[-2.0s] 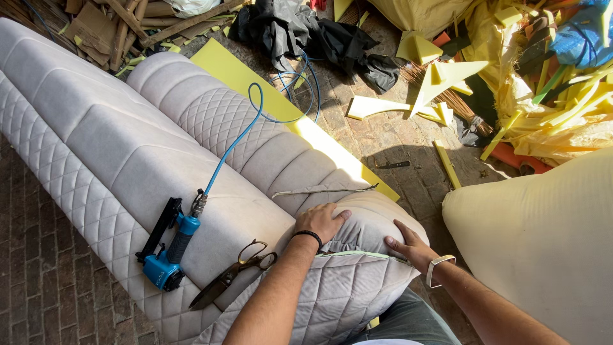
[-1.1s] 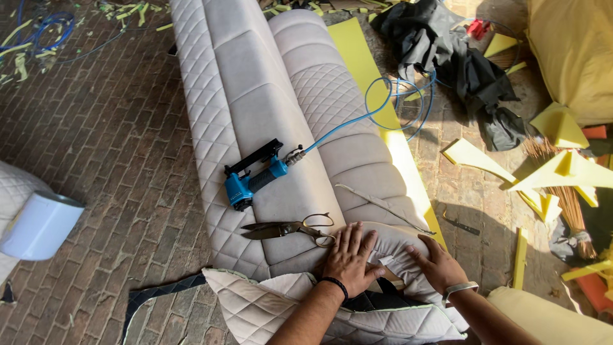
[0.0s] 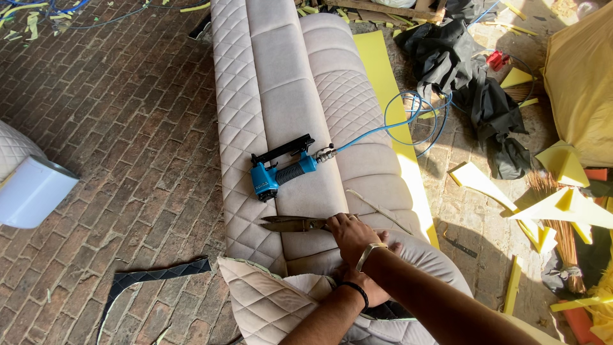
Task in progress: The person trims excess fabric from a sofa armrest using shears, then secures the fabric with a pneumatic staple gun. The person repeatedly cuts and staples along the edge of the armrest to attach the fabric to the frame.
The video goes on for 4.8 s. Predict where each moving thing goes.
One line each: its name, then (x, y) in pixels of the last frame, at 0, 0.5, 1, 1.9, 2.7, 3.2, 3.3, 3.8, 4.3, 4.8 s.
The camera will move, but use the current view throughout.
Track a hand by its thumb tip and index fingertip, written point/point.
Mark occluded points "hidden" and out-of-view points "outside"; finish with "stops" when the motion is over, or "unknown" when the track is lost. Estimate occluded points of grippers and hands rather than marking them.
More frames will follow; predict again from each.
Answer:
large metal shears: (310, 224) (361, 230) outside outside outside outside outside (381, 332) (382, 330) (377, 330)
left hand: (404, 283)/(397, 242) (398, 285)/(393, 249) (391, 277)/(394, 239) (386, 268)/(390, 235) stops
right hand: (343, 236)/(331, 224) (388, 253)/(396, 247) outside outside outside outside outside (360, 341)/outside (360, 342)/outside (347, 341)/outside

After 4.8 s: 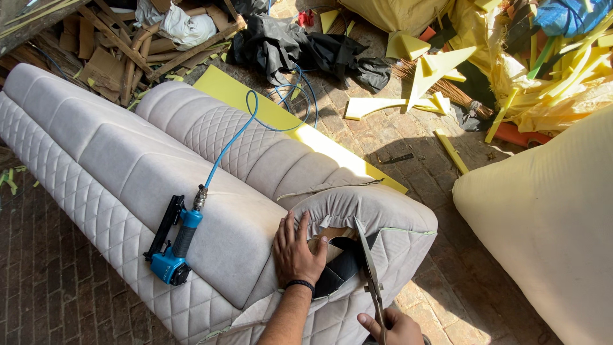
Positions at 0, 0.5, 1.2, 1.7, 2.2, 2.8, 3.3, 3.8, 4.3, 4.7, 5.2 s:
large metal shears: (373, 284) (368, 279) (385, 293) (377, 284) (392, 283) (401, 270) (412, 266) (425, 250) (425, 216) (416, 221) (410, 207)
right hand: (360, 317)/(378, 334) (355, 309)/(375, 319) (387, 320)/(392, 337) (369, 307)/(373, 319) (397, 302)/(401, 329) (399, 310)/(433, 317) (416, 299)/(439, 305) (442, 279)/(467, 273) (466, 237)/(474, 215) (456, 242)/(462, 224) (432, 214)/(447, 205)

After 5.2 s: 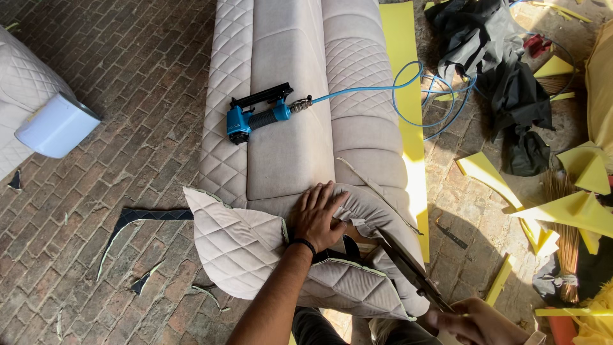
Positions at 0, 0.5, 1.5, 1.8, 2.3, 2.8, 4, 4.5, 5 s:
large metal shears: (422, 283) (433, 270) (427, 271) (426, 272) (414, 294) (435, 244) (437, 245) (430, 252) (424, 254)
left hand: (344, 224)/(346, 191) (333, 222)/(344, 193) (330, 219)/(344, 193) (333, 222)/(343, 193) (337, 221)/(345, 192) (336, 223)/(345, 193) (309, 206)/(311, 188) stops
right hand: (432, 308)/(450, 316) (454, 302)/(467, 308) (439, 298)/(454, 287) (442, 306)/(452, 301) (426, 313)/(438, 332) (465, 284)/(491, 269) (470, 270)/(483, 259) (455, 277)/(478, 280) unknown

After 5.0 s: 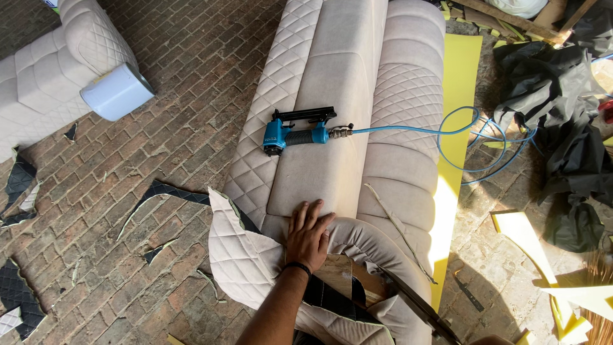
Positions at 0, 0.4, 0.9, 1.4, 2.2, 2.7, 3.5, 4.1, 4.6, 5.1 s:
large metal shears: (434, 314) (428, 314) (420, 302) (407, 316) (432, 307) (435, 308) (440, 307) (428, 302) (441, 307) (433, 327)
left hand: (325, 231)/(332, 213) (325, 228)/(331, 209) (349, 233)/(342, 208) (344, 248)/(343, 213) (347, 246)/(348, 213) (347, 252)/(348, 218) (348, 254)/(348, 221) (344, 250)/(348, 220) (368, 261)/(374, 253) (365, 260)/(367, 255)

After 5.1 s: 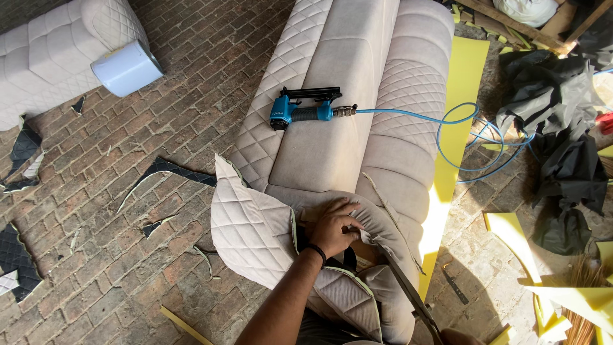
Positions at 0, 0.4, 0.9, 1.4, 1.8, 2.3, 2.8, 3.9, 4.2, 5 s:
large metal shears: (418, 305) (408, 307) (398, 315) (409, 301) (413, 301) (409, 297) (407, 315) (398, 312) (397, 311) (402, 306)
quilted grey fabric panel with black backing: (283, 260) (283, 260) (283, 260) (283, 260) (283, 260) (283, 260) (283, 260) (283, 260) (297, 249) (269, 278)
gathered plain grey upholstery fabric: (370, 230) (376, 236) (382, 256) (388, 256) (391, 260) (389, 255) (389, 255) (388, 250) (380, 241) (380, 241)
left hand: (358, 235)/(361, 231) (345, 233)/(357, 235) (392, 267)/(395, 252) (396, 266)/(397, 259) (397, 266)/(398, 259) (396, 265)/(395, 258) (379, 254)/(389, 250) (386, 243)/(390, 242) (326, 272)/(329, 251) (264, 311)/(261, 300)
right hand: (419, 332)/(432, 337) outside (376, 341)/outside (399, 335)/(426, 331) (420, 332)/(436, 332) (416, 334)/(432, 332) outside (389, 342)/outside (388, 341)/outside (395, 338)/outside

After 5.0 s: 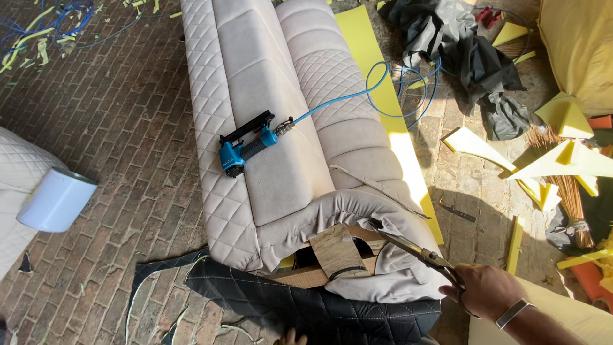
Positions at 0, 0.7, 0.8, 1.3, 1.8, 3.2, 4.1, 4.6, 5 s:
large metal shears: (428, 258) (425, 259) (425, 259) (433, 247) (436, 249) (437, 262) (425, 249) (428, 257) (427, 239)
gathered plain grey upholstery fabric: (372, 216) (386, 219) (383, 218) (387, 218) (393, 221) (391, 216) (397, 216) stops
left hand: (320, 340)/(311, 332) (370, 213)/(390, 217) (376, 208)/(392, 213) (379, 216)/(379, 205) (386, 235)/(390, 220) (400, 209)/(401, 209) (404, 212)/(405, 214) (405, 213)/(407, 212) (408, 215)/(408, 216)
right hand: (439, 288)/(463, 289) (429, 291)/(456, 290) (429, 291)/(456, 290) (449, 274)/(470, 267) (451, 277)/(467, 266) (458, 287)/(471, 285) (444, 274)/(459, 269) (435, 291)/(460, 283) (443, 264)/(456, 253)

